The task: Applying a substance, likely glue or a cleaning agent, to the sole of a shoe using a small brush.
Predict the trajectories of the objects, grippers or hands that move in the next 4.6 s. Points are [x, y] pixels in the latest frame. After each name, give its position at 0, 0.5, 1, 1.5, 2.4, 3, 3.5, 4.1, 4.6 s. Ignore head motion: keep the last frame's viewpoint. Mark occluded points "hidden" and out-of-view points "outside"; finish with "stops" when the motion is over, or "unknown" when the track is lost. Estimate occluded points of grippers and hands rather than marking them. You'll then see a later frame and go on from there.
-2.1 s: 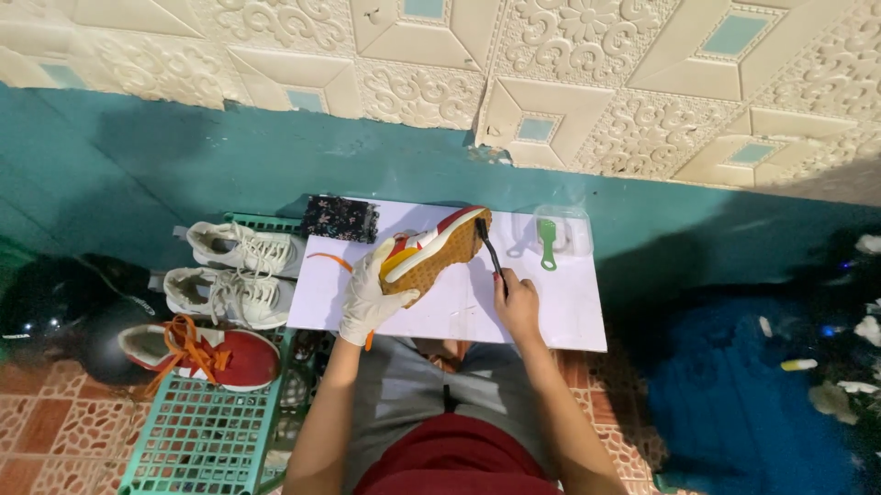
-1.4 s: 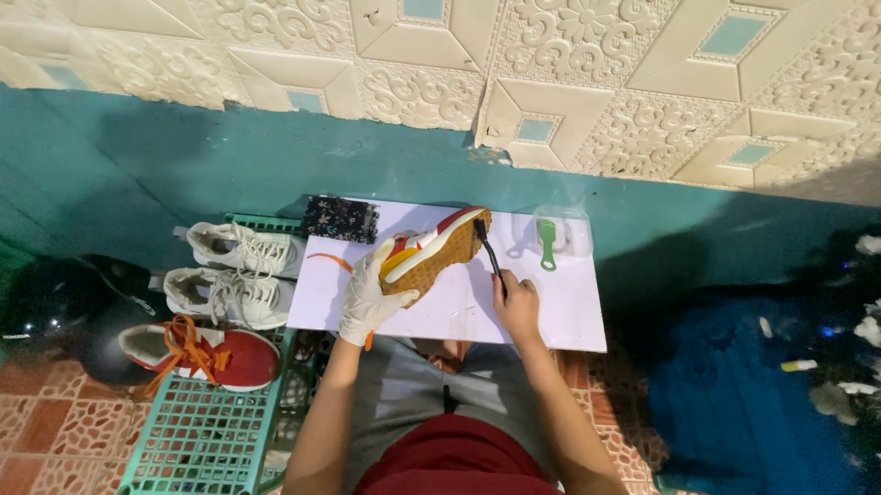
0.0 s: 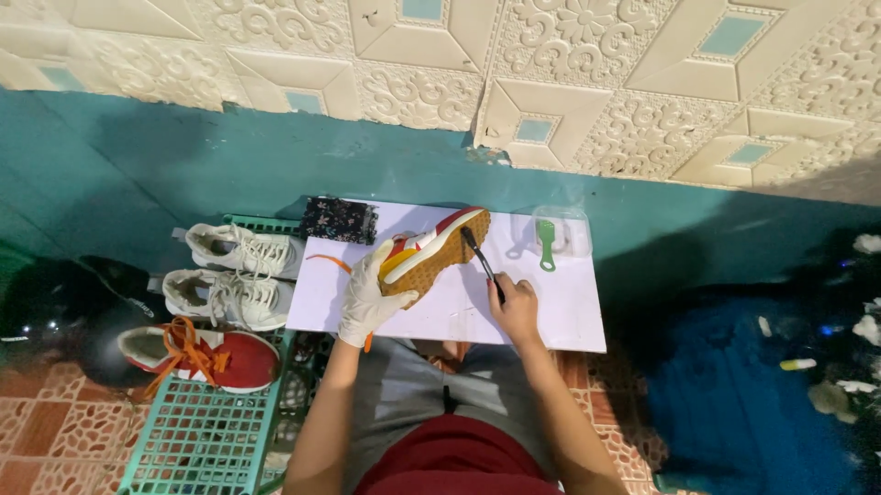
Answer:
small black brush: [485, 263] [483, 266] [484, 265] [485, 264] [485, 264] [494, 257] [498, 255] stops

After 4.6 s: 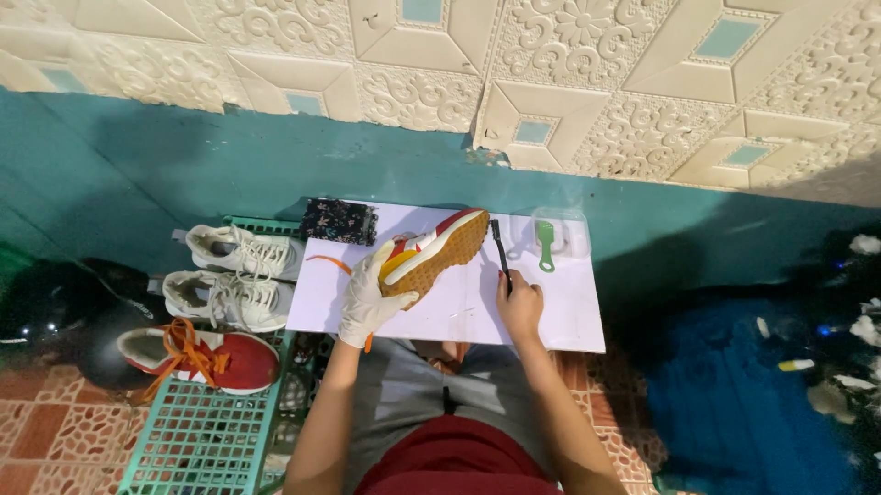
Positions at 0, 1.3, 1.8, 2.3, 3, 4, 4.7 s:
small black brush: [502, 257] [498, 257] [496, 259] [492, 260] [488, 261] [488, 261] [482, 267]

